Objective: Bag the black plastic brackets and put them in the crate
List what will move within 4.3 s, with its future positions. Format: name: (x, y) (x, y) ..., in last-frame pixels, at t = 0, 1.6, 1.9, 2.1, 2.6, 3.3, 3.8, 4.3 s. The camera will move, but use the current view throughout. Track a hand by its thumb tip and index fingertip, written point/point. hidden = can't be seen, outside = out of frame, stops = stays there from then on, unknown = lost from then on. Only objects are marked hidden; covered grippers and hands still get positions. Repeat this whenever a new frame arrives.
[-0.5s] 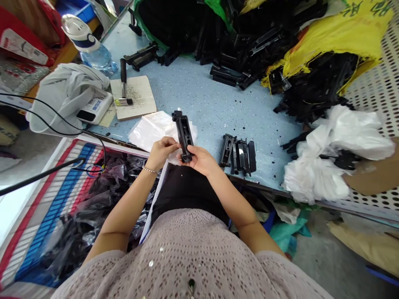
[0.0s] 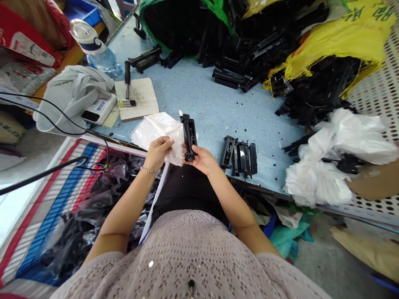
black plastic bracket: (228, 153) (214, 151) (209, 138) (210, 138) (192, 131) (207, 142) (196, 156) (143, 190)
small clear plastic bag: hidden hidden hidden hidden (180, 148) (182, 144) (185, 137) (146, 179)
left hand: (175, 141)/(170, 144) (116, 173)/(111, 173) unknown
right hand: (189, 146)/(185, 147) (223, 147)/(216, 141) (218, 141)/(212, 131) (223, 142)/(217, 134) (195, 146)/(191, 147) (207, 156)/(200, 157) (199, 155)/(188, 160) (223, 165)/(224, 156)

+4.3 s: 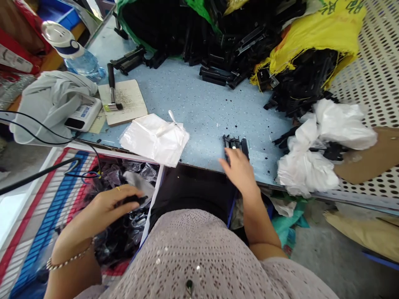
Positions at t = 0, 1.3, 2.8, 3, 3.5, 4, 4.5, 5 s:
black plastic bracket: (231, 146) (171, 133) (203, 155) (189, 160) (135, 202) hidden hidden hidden
black plastic bracket: (243, 148) (243, 148) (243, 148) (243, 148) (243, 148) (237, 159) (216, 139) (187, 137)
small clear plastic bag: hidden (166, 151) (177, 144) (176, 140) (136, 179) hidden hidden hidden
left hand: (139, 200)/(145, 191) (167, 144)/(163, 140) (165, 152)/(173, 137) (171, 158)/(181, 139) (143, 200)/(148, 193) unknown
right hand: (216, 163)/(216, 154) (176, 144)/(175, 144) (201, 166)/(193, 164) (193, 167)/(186, 169) (217, 161)/(206, 155) (247, 157)/(241, 151) (215, 155)/(211, 150) (189, 144)/(186, 145)

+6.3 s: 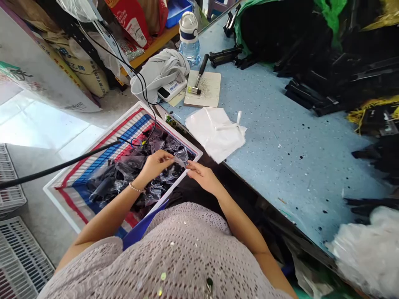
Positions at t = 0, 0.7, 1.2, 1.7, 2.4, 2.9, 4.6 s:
black plastic bracket: hidden hidden hidden hidden (292, 101) (303, 100) (303, 100)
black plastic bracket: hidden hidden hidden hidden (288, 132) (295, 112) (295, 112)
black plastic bracket: hidden hidden hidden hidden (340, 133) (377, 149) (377, 149)
left hand: (174, 160)/(173, 158) (193, 166)/(195, 165) (344, 77)/(351, 61) (372, 66)/(353, 71) (306, 125)/(309, 115) (320, 135)/(300, 147) unknown
right hand: (189, 173)/(186, 162) (225, 177)/(221, 172) (374, 88)/(376, 84) outside (339, 130)/(343, 129) (322, 145)/(316, 140) (275, 166)/(266, 168)

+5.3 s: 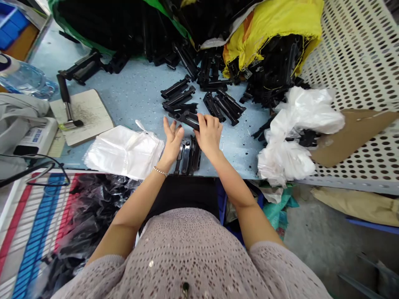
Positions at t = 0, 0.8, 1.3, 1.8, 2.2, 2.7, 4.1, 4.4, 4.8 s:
black plastic bracket: hidden (180, 150) (169, 146) (173, 131) (176, 143) (164, 143) (161, 147) (174, 160) (170, 197)
black plastic bracket: hidden hidden hidden hidden hidden hidden (214, 145) (228, 147) (229, 151)
left hand: (179, 125)/(164, 112) (178, 141)/(184, 137) (171, 137)/(167, 139) (169, 129)/(177, 122) (176, 131)/(180, 138) (172, 140)/(161, 126) (167, 137)/(165, 141) (172, 147)/(183, 148) (179, 176)/(187, 193)
right hand: (195, 129)/(195, 116) (186, 139)/(193, 143) (186, 131)/(184, 133) (185, 131)/(179, 136) (191, 126)/(186, 142) (196, 122)/(197, 121) (201, 159)/(200, 152) (217, 158)/(212, 149) (189, 182)/(176, 178)

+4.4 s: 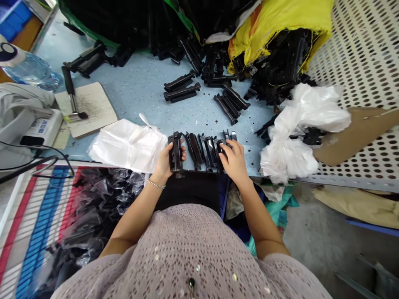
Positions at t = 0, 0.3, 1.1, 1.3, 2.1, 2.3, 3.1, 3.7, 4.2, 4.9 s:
black plastic bracket: (176, 154) (172, 190) (144, 144) (150, 139) (157, 162) (143, 160) hidden hidden hidden hidden
black plastic bracket: (195, 150) (195, 150) (195, 150) (195, 150) (195, 150) (195, 150) (193, 152) (179, 130) (152, 156) (151, 161)
small clear plastic bag: hidden hidden (142, 161) (140, 157) (143, 150) (139, 155) hidden hidden hidden hidden
small clear plastic bag: hidden hidden hidden hidden hidden hidden hidden (148, 152) (140, 155) (141, 149)
left hand: (175, 141)/(185, 143) (181, 170)/(189, 186) (146, 157)/(139, 157) (139, 154)/(139, 155) (138, 167)/(140, 148) (155, 189)/(160, 172) unknown
right hand: (219, 153)/(215, 144) (191, 176)/(179, 171) (152, 153)/(150, 157) (152, 149)/(150, 152) (163, 169)/(160, 179) (155, 172)/(158, 178) (194, 149)/(182, 149) (181, 146)/(183, 134) (156, 163)/(153, 155) (153, 165)/(152, 162)

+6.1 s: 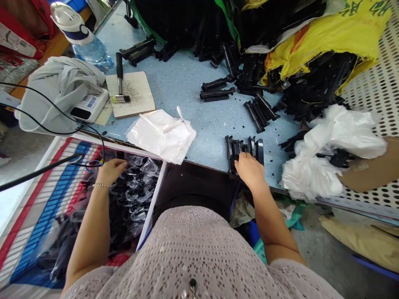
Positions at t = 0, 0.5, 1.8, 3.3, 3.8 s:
black plastic bracket: (232, 154) (222, 149) (203, 138) hidden hidden
black plastic bracket: (244, 149) (244, 149) (244, 149) (245, 157) (217, 139)
left hand: (130, 163)/(126, 166) (179, 144)/(174, 145) (167, 147)/(177, 144) (154, 157)/(152, 159) (176, 136)/(174, 139)
right hand: (237, 161)/(241, 159) (221, 159)/(220, 155) (202, 149)/(199, 146) (246, 166)/(249, 162) (215, 151)/(210, 149)

